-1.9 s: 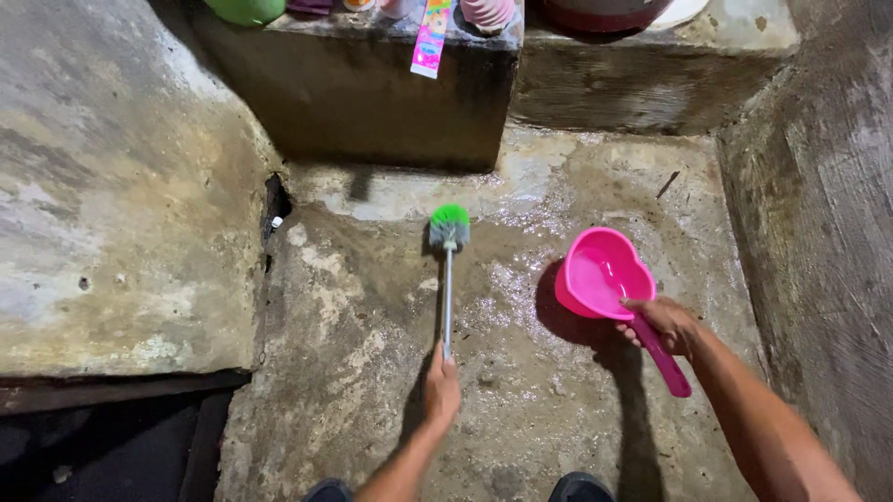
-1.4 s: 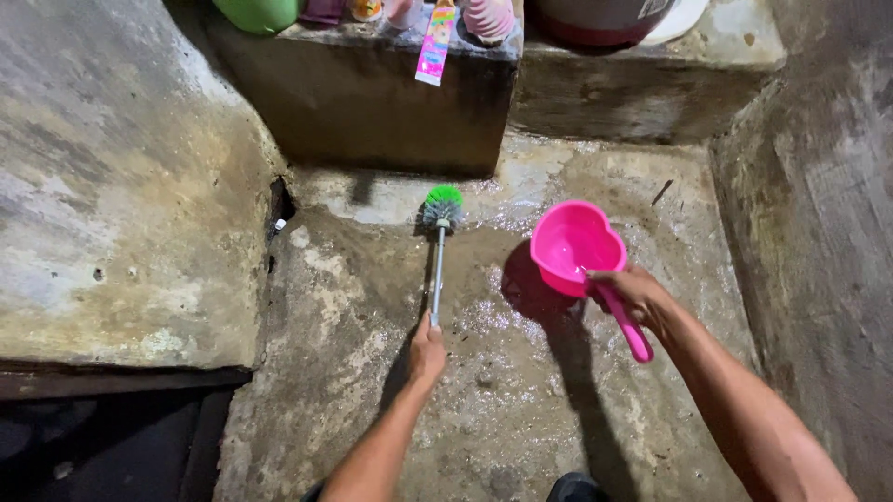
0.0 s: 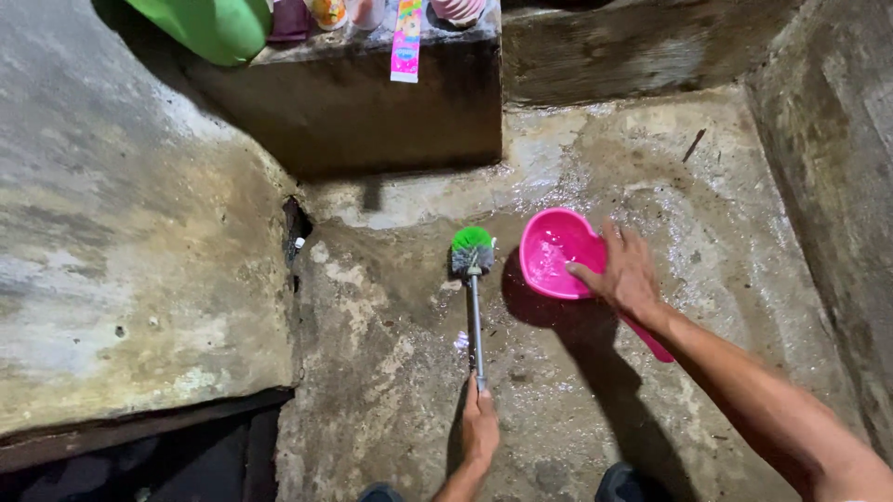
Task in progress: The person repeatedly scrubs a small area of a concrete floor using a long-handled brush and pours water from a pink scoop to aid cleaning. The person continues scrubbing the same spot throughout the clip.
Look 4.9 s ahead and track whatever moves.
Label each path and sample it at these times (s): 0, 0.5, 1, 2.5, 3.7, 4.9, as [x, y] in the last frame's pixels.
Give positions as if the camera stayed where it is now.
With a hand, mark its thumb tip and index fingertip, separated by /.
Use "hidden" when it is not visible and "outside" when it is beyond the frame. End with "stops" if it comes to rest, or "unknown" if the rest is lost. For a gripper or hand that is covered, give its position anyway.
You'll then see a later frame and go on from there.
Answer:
long-handled brush with green and grey bristles: [474, 300] [468, 265] [461, 247] [471, 261] [469, 246] [459, 268]
left hand: [481, 392]/[473, 372] [471, 349]/[459, 332] [466, 329]/[457, 314] [473, 343]/[460, 321] [469, 328]/[463, 307] [463, 349]/[455, 332]
right hand: [566, 268]/[602, 211] [524, 280]/[549, 224] [518, 274]/[545, 231] [524, 272]/[552, 232] [527, 262]/[552, 230] [523, 262]/[552, 224]

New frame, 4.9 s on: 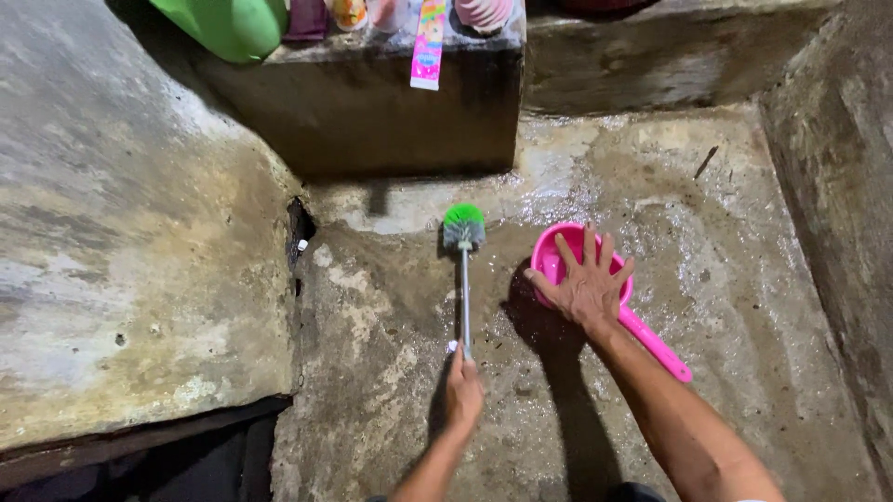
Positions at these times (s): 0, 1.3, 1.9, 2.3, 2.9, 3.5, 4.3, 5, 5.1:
long-handled brush with green and grey bristles: [465, 276] [464, 288] [475, 296] [476, 255] [481, 248] [484, 247] [477, 257] [468, 254] [472, 284]
left hand: [467, 359]/[458, 341] [468, 372]/[459, 354] [480, 389]/[469, 369] [476, 338]/[467, 320] [478, 332]/[473, 313] [481, 325]/[474, 308] [475, 346]/[471, 325] [469, 335]/[462, 318] [474, 365]/[465, 352]

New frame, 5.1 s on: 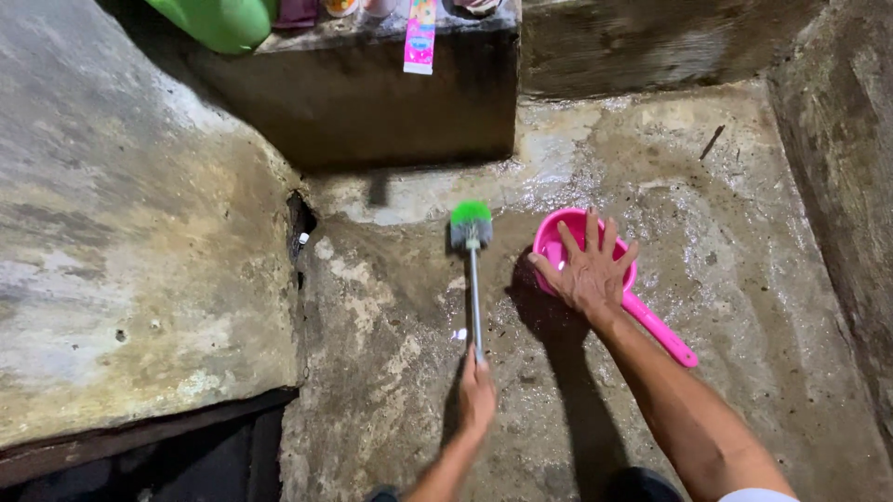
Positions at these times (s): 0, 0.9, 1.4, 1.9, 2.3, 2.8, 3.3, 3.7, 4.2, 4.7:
long-handled brush with green and grey bristles: [474, 275] [472, 279] [470, 295] [455, 253] [460, 263] [464, 292] [461, 283] [444, 239] [462, 288] [465, 291]
left hand: [478, 356]/[469, 344] [478, 365]/[470, 346] [476, 385]/[470, 367] [461, 337]/[455, 322] [461, 345]/[456, 329] [468, 381]/[462, 363] [466, 368]/[462, 353] [447, 317]/[442, 303] [470, 373]/[463, 355] [469, 383]/[461, 362]

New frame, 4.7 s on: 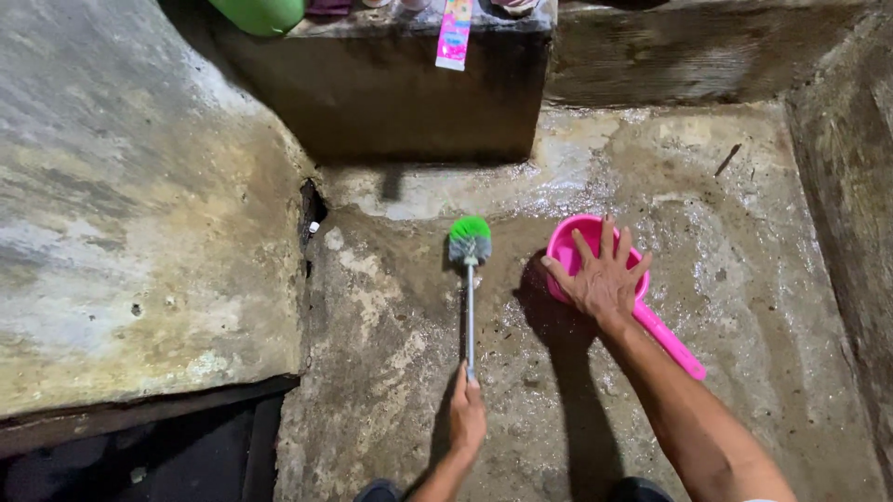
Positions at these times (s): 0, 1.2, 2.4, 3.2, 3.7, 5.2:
long-handled brush with green and grey bristles: [470, 290] [463, 250] [449, 232] [465, 236] [478, 257] [478, 264]
pink heart-shaped water scoop: [596, 262] [595, 261] [598, 261] [595, 261] [595, 266] [591, 195]
left hand: [469, 382]/[462, 361] [457, 339]/[454, 317] [447, 315]/[438, 296] [464, 315]/[457, 299] [476, 338]/[468, 322] [478, 343]/[471, 325]
right hand: [548, 261]/[575, 229] [554, 257]/[577, 235] [552, 258]/[578, 234] [549, 261]/[575, 232] [553, 263]/[582, 229] [587, 236]/[587, 238]

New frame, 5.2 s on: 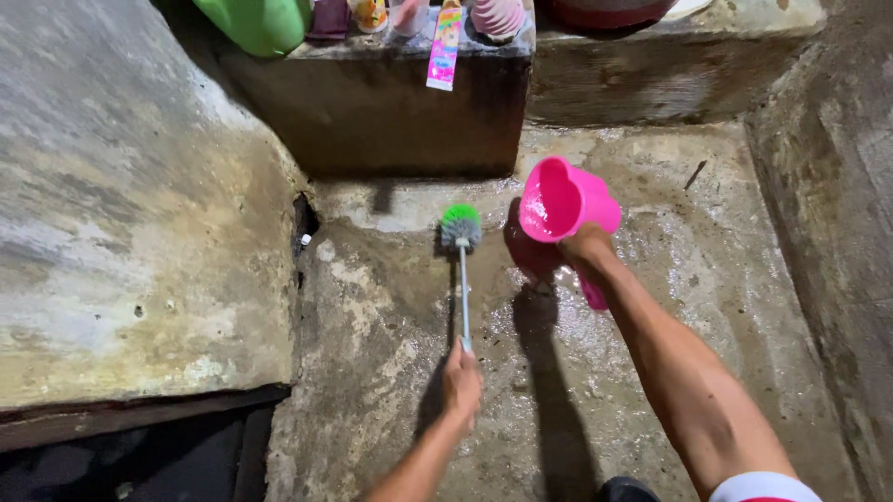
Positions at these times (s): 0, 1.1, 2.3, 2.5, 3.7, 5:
long-handled brush with green and grey bristles: [463, 273] [465, 238] [475, 285] [478, 255] [478, 274] [485, 286]
pink heart-shaped water scoop: [568, 208] [585, 264] [580, 259] [582, 258] [577, 272] [577, 274]
left hand: [464, 350]/[457, 333] [464, 316]/[454, 301] [477, 364]/[465, 350] [477, 335]/[467, 318] [482, 352]/[469, 339] [486, 367]/[479, 351]
right hand: [565, 246]/[566, 248] [604, 256]/[641, 246] [538, 261]/[571, 225] [533, 270]/[571, 225] [537, 276]/[563, 236] [538, 279]/[565, 240]

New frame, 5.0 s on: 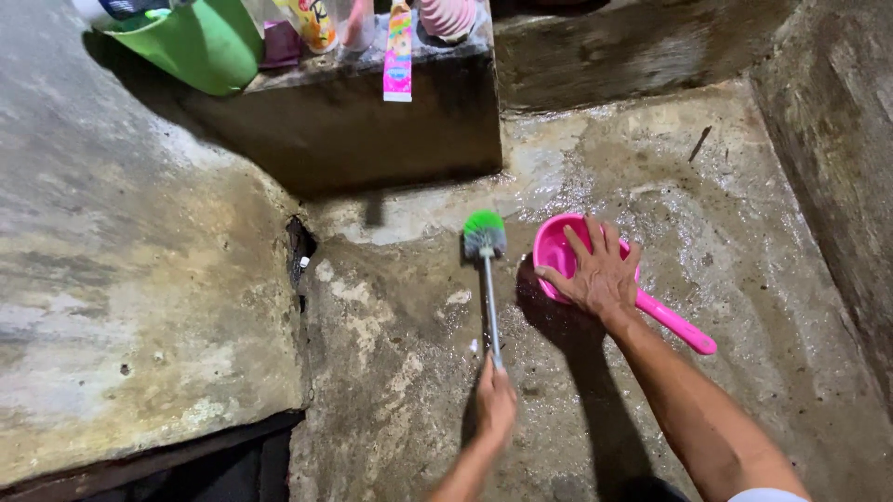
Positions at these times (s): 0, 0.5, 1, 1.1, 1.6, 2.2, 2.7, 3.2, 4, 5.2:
long-handled brush with green and grey bristles: [490, 282] [488, 306] [475, 267] [481, 294] [459, 247] [459, 243] [463, 282] [469, 297] [466, 284] [483, 301]
pink heart-shaped water scoop: [583, 261] [583, 259] [583, 257] [584, 258] [584, 253] [586, 255] [585, 259] [585, 256] [588, 262] [560, 206]
left hand: [498, 364]/[491, 347] [496, 397]/[487, 378] [480, 347]/[474, 333] [488, 380]/[485, 366] [467, 330]/[460, 314] [466, 323]/[454, 308] [476, 362]/[472, 348] [477, 386]/[472, 369] [477, 365]/[472, 352] [495, 387]/[489, 368]
right hand: [542, 271]/[568, 226] [541, 269]/[568, 225] [545, 267]/[570, 226] [545, 266]/[569, 224] [549, 260]/[571, 226] [548, 263]/[573, 224] [547, 270]/[571, 228] [547, 264]/[570, 226] [589, 255]/[620, 204] [574, 229]/[576, 220]

